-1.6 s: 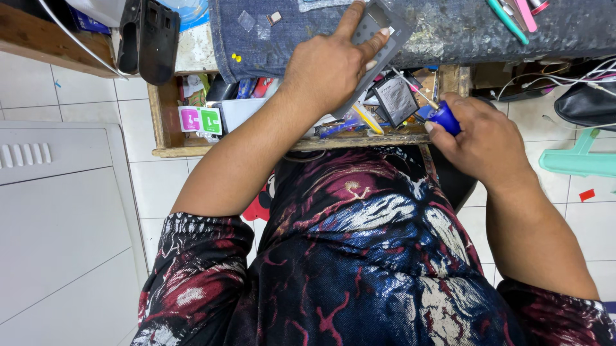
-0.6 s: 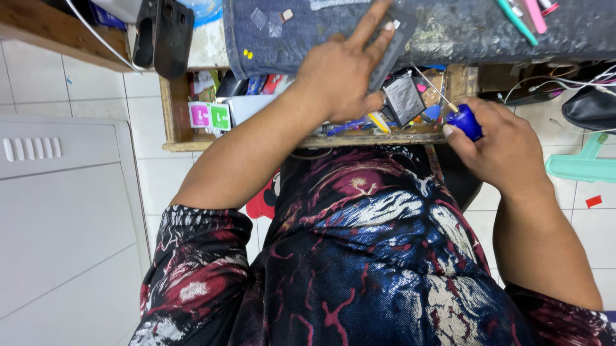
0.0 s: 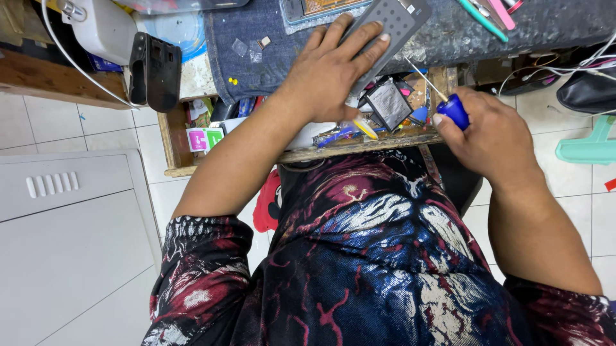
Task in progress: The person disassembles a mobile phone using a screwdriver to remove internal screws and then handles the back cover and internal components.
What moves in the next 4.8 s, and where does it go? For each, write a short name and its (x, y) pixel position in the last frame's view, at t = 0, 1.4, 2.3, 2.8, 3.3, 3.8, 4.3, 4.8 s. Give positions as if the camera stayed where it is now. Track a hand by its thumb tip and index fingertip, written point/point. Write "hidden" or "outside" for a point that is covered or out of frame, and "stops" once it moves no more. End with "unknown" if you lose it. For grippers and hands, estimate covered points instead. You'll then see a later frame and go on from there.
blue-handled screwdriver: (451, 109) (430, 122) (421, 130) (422, 131) (416, 133) (413, 135) (410, 136) (407, 139)
left hand: (352, 108)/(384, 38) (353, 76)/(373, 48) (347, 71)/(376, 36) (348, 81)/(369, 33) (348, 78)/(368, 34) (347, 81)/(368, 33) (347, 75)/(368, 33) (347, 73)/(368, 33)
right hand: (437, 117)/(457, 94) (419, 133)/(433, 105) (411, 139)/(422, 111) (411, 141)/(423, 114) (403, 144)/(416, 115) (401, 146)/(414, 117) (399, 148)/(411, 117) (396, 150)/(408, 120)

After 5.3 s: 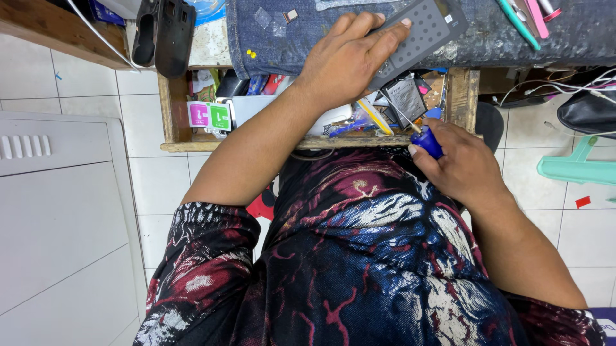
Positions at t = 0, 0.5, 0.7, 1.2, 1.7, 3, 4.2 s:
gray dotted phone panel: (409, 39) (408, 41) (407, 42) (408, 40) (407, 41) (398, 37) (376, 34)
blue-handled screwdriver: (424, 138) (421, 140) (422, 139) (420, 142) (416, 141) (511, 127) (499, 116)
left hand: (374, 66)/(406, 23) (374, 64)/(407, 25) (374, 66)/(407, 25) (372, 77)/(406, 24) (371, 75)/(404, 25) (379, 91)/(404, 59) (393, 83)/(421, 50)
right hand: (412, 150)/(426, 121) (409, 152)/(425, 122) (408, 151)/(423, 121) (409, 154)/(423, 123) (405, 152)/(419, 121) (493, 138)/(509, 116) (485, 128)/(503, 98)

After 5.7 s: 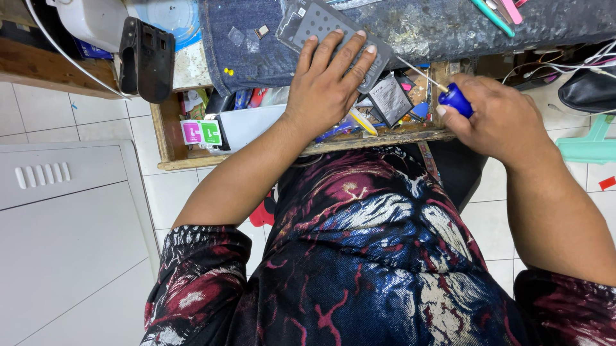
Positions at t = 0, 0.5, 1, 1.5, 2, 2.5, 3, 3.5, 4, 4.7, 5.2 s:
blue-handled screwdriver: (454, 97) (451, 102) (445, 105) (445, 105) (449, 103) (449, 103) (449, 104) (448, 106) (451, 104) (445, 107) (446, 107)
right hand: (441, 112)/(456, 82) (438, 117)/(453, 87) (434, 119)/(448, 87) (435, 118)/(450, 88) (435, 119)/(451, 88) (437, 119)/(453, 85) (437, 121)/(454, 88) (436, 121)/(452, 89) (439, 121)/(454, 85) (435, 123)/(448, 90) (435, 123)/(447, 92)

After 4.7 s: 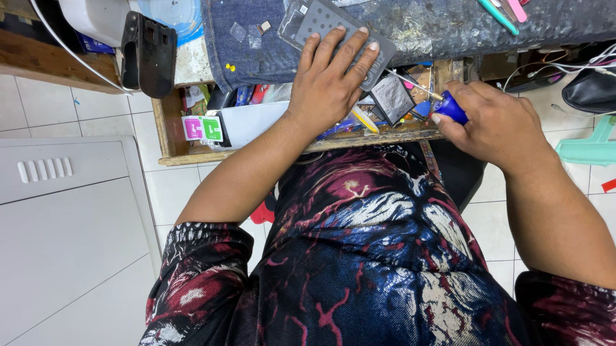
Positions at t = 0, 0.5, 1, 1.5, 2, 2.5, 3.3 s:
gray dotted phone panel: (337, 42) (336, 42) (337, 42) (338, 44) (336, 44) (337, 43) (348, 33)
blue-handled screwdriver: (449, 105) (449, 105) (451, 104) (446, 110) (451, 106) (451, 105) (471, 110)
left hand: (360, 83)/(376, 45) (359, 84)/(376, 45) (359, 84)/(376, 45) (360, 85)/(376, 46) (358, 85)/(375, 46) (360, 85)/(377, 47) (366, 81)/(388, 39)
right hand: (438, 120)/(451, 88) (438, 121)/(450, 89) (439, 120)/(453, 87) (439, 122)/(452, 87) (440, 119)/(455, 84) (439, 122)/(454, 89) (450, 123)/(466, 88)

